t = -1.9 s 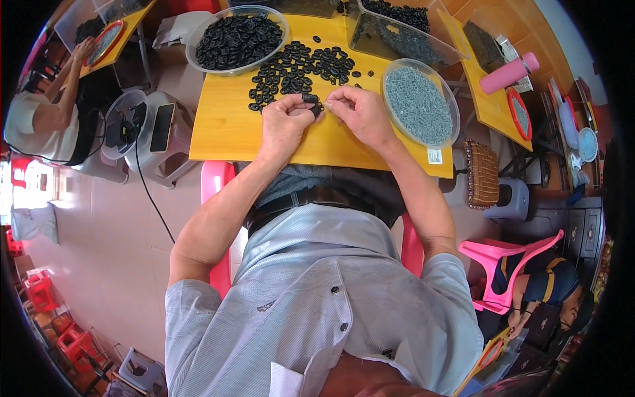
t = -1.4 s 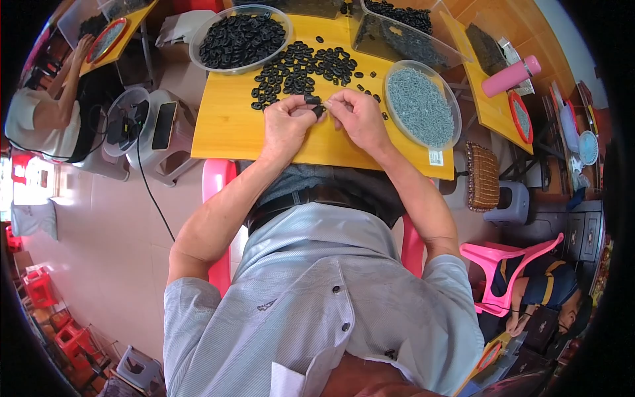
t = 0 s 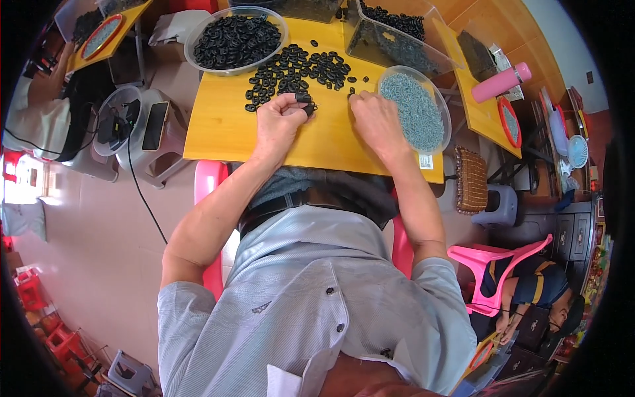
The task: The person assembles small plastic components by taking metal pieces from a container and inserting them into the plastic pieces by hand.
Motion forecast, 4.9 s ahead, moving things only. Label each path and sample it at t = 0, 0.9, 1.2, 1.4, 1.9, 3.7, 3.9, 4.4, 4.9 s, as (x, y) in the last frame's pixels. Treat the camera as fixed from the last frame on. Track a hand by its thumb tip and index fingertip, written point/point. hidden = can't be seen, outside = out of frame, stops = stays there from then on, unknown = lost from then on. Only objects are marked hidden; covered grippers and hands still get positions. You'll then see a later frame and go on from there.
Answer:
black oval plastic shell: hidden (342, 106) (325, 111) (325, 112) (324, 108) (323, 107) (323, 107) (326, 116) (326, 119)
left hand: (305, 111)/(309, 101) (305, 111)/(308, 103) (306, 106)/(307, 98) (311, 109)/(312, 102) (314, 108)/(315, 103) (311, 113)/(312, 105) (312, 113)/(312, 105) (318, 125)/(319, 110) (320, 124)/(316, 115)
right hand: (362, 109)/(361, 106) (340, 109)/(340, 101) (331, 111)/(328, 108) (330, 106)/(326, 102) (328, 109)/(323, 101) (329, 108)/(325, 102) (329, 109)/(325, 103) (331, 114)/(335, 109) (328, 117)/(335, 112)

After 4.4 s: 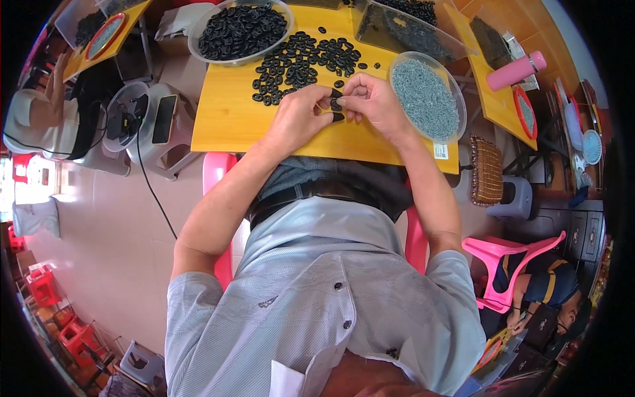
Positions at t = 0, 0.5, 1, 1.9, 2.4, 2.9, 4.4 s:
small black plastic insert: hidden hidden hidden hidden hidden (338, 84) (325, 99)
left hand: (328, 114)/(329, 98) (329, 113)/(326, 103) (334, 114)/(326, 106) (329, 121)/(324, 116) (329, 120)/(324, 115) (324, 98)/(325, 94) (315, 102)/(319, 92)
right hand: (341, 102)/(345, 97) (338, 105)/(345, 100) (345, 92)/(346, 89) (351, 72)/(349, 65) (347, 71)/(346, 68) (344, 79)/(340, 83) (398, 75)/(398, 72)

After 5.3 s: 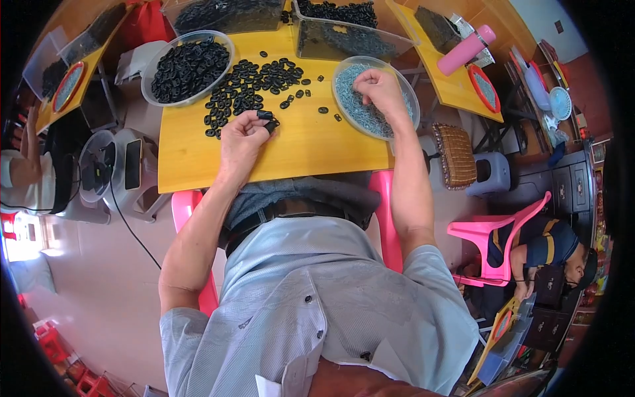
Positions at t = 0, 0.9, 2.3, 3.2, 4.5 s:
right hand: (356, 86)/(357, 86) (356, 88)/(354, 83) (361, 95)/(362, 93) (365, 93)/(366, 93) (297, 123)/(297, 120)

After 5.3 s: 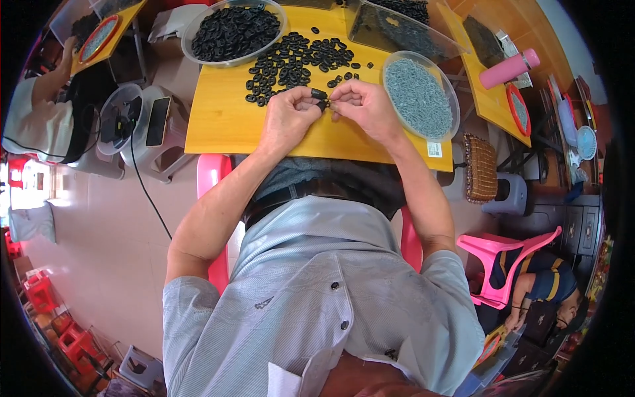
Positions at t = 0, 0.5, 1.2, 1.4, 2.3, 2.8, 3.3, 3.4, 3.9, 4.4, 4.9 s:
black oval plastic shell: (331, 84) (331, 84) (331, 91) (334, 100) (338, 95) (335, 92) (332, 93) (331, 93) (326, 96) (325, 97) (327, 106)
left hand: (318, 109)/(319, 102) (318, 110)/(320, 103) (309, 99)/(313, 92) (312, 98)/(313, 92) (314, 99)/(315, 93) (316, 100)/(316, 95) (317, 103)/(317, 99) (316, 103)/(317, 98) (316, 102)/(315, 97) (317, 101)/(320, 96) (319, 114)/(323, 100)
right hand: (335, 104)/(332, 99) (334, 104)/(333, 104) (338, 94)/(337, 87) (344, 98)/(340, 91) (342, 101)/(342, 93) (342, 91)/(338, 85) (338, 94)/(334, 88) (338, 94)/(333, 88) (333, 98)/(329, 93) (333, 98)/(328, 93) (335, 102)/(336, 95)

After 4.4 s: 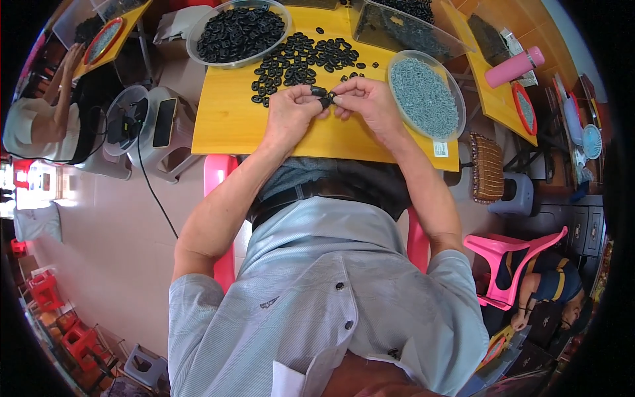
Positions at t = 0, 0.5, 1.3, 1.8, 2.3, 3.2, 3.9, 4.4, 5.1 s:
black oval plastic shell: (330, 97) (333, 106) (335, 113) (333, 112) hidden hidden hidden hidden hidden
left hand: (322, 101)/(325, 96) (325, 114)/(328, 101) (329, 119)/(326, 109) (327, 118)/(323, 110) (327, 126)/(322, 119) (324, 125)/(322, 119) (313, 109)/(315, 103) (314, 101)/(317, 94) (312, 103)/(316, 96)
right hand: (339, 98)/(334, 93) (341, 102)/(341, 95) (338, 112)/(343, 103) (338, 110)/(342, 103) (321, 29)/(316, 24) (350, 81)/(349, 77) (333, 102)/(333, 98) (414, 83)/(414, 80) (410, 93)/(414, 95)

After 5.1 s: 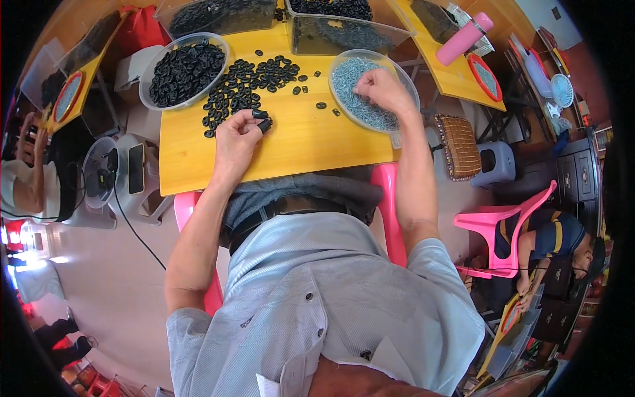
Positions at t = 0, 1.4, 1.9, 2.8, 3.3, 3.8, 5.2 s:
small metal spring: hidden hidden (346, 81) (306, 105) (281, 123) (280, 123) (275, 119)
right hand: (357, 92)/(361, 93) (354, 90)/(356, 88) (348, 81)/(351, 80) unknown

